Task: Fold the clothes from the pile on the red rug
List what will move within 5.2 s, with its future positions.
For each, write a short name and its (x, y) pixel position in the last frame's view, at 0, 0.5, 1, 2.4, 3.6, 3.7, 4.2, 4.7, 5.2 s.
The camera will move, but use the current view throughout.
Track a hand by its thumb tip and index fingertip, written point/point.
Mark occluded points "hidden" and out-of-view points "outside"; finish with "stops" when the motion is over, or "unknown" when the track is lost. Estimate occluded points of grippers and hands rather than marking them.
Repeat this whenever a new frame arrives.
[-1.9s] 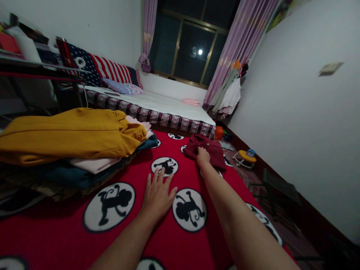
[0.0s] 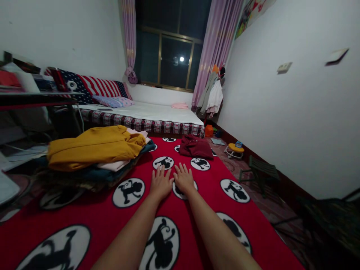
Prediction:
mustard yellow long-sleeved top: (98, 146) (98, 146) (112, 145) (202, 218) (191, 189) (190, 186) (173, 194) (174, 198) (125, 263)
left hand: (173, 178)/(171, 169) (148, 205)/(152, 204) (98, 145)/(83, 140) (193, 219)/(185, 201) (144, 189)/(149, 183) (133, 187)/(138, 182) (159, 197)/(159, 186) (169, 215)/(171, 212) (65, 231)/(52, 242)
right hand: (174, 173)/(176, 165) (177, 187)/(176, 180) (179, 186)/(176, 182) (233, 193)/(226, 188) unknown

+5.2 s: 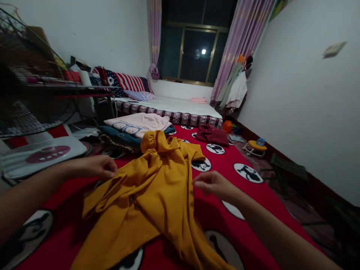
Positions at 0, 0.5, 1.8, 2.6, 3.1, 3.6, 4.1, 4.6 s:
mustard yellow long-sleeved top: (156, 191) (163, 196) (186, 176) (187, 187) (183, 188) (184, 188) (186, 193) (188, 191)
left hand: (120, 168)/(114, 171) (165, 164)/(160, 149) (148, 186)/(149, 192) (136, 176)/(147, 167) (139, 149)/(145, 149) (170, 138)/(170, 134) (179, 170)/(179, 158) (134, 225)/(149, 207)
right hand: (194, 184)/(193, 187) (180, 156)/(185, 146) (222, 199)/(218, 200) (225, 199)/(221, 199) (215, 190)/(215, 191) (218, 189)/(215, 192) (218, 190)/(215, 191) (242, 199)/(244, 190)

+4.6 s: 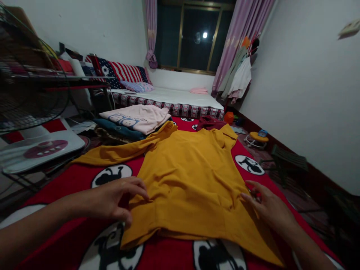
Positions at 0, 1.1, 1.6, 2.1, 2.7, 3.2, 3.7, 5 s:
mustard yellow long-sleeved top: (188, 184) (195, 183) hidden hidden (188, 179) (190, 182) (195, 183) (193, 175)
left hand: (134, 219)/(148, 201) (192, 150)/(190, 143) (192, 152)/(189, 144) (193, 152)/(190, 143) (181, 140)/(178, 132) (170, 137)/(171, 133) (186, 148)/(188, 141) (189, 146)/(190, 142)
right hand: (242, 192)/(245, 182) (239, 157)/(238, 154) unknown

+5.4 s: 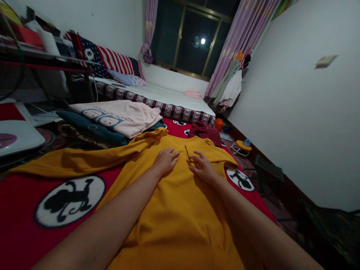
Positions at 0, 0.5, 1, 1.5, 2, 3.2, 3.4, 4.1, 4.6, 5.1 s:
mustard yellow long-sleeved top: (180, 201) (168, 207) (168, 207) (169, 202) (180, 233) (166, 211) (166, 213) (169, 212) (168, 208) (166, 208)
left hand: (177, 159)/(180, 153) (178, 158)/(179, 151) (149, 178)/(154, 169) (71, 159)/(60, 160) (136, 98)/(138, 96) (128, 177)/(130, 164) (132, 177)/(130, 171) (142, 157)/(148, 153) stops
right hand: (194, 164)/(190, 158) (187, 166)/(186, 157) (185, 170)/(183, 163) (185, 170)/(183, 164) (187, 170)/(181, 169) (192, 167)/(192, 161) (198, 164)/(197, 162) (195, 165)/(194, 162) (193, 165)/(191, 164) (192, 164)/(190, 164)

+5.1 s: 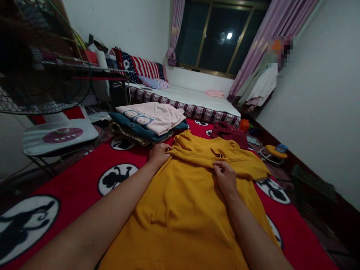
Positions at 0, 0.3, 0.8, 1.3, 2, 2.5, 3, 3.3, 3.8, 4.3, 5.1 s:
mustard yellow long-sleeved top: (191, 201) (196, 194) (197, 191) (195, 186) (192, 180) (191, 174) (193, 185) (198, 198) (206, 203) (210, 207) (222, 207)
left hand: (169, 153)/(172, 150) (167, 146)/(170, 144) (170, 150)/(175, 146) (174, 152)/(178, 150) (181, 156)/(180, 160) (180, 154)/(177, 154) (178, 156)/(177, 154) (177, 154)/(176, 155) (151, 186)/(152, 180) (178, 177)/(168, 177) (177, 218)/(189, 212)
right hand: (215, 165)/(213, 164) (227, 166)/(226, 159) (257, 161)/(254, 160) (224, 159)/(223, 158) (199, 139)/(200, 138) (202, 134)/(199, 135) (230, 155)/(228, 155) (239, 186)/(236, 170) (276, 186)/(270, 183) (294, 160)/(287, 151) (223, 171)/(218, 169)

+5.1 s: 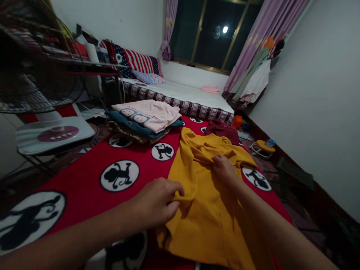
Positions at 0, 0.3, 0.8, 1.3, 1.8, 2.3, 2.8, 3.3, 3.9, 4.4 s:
mustard yellow long-sleeved top: (211, 194) (211, 195) (208, 187) (205, 182) (199, 175) (200, 183) (206, 192) (206, 192) (206, 188) hidden
left hand: (174, 205)/(184, 200) (199, 267)/(202, 248) (184, 166)/(183, 157) (185, 167)/(184, 157) (176, 161)/(182, 160) (176, 161)/(179, 156) (178, 160)/(179, 156) (197, 158)/(195, 149) (197, 161)/(195, 152) (192, 151)/(194, 151)
right hand: (215, 165)/(211, 164) (212, 170)/(207, 168) (208, 154)/(209, 153) (211, 135)/(208, 135) (187, 126)/(188, 125) (184, 141)/(184, 132) (189, 173)/(184, 168) (200, 189)/(195, 181) (241, 155)/(239, 159) unknown

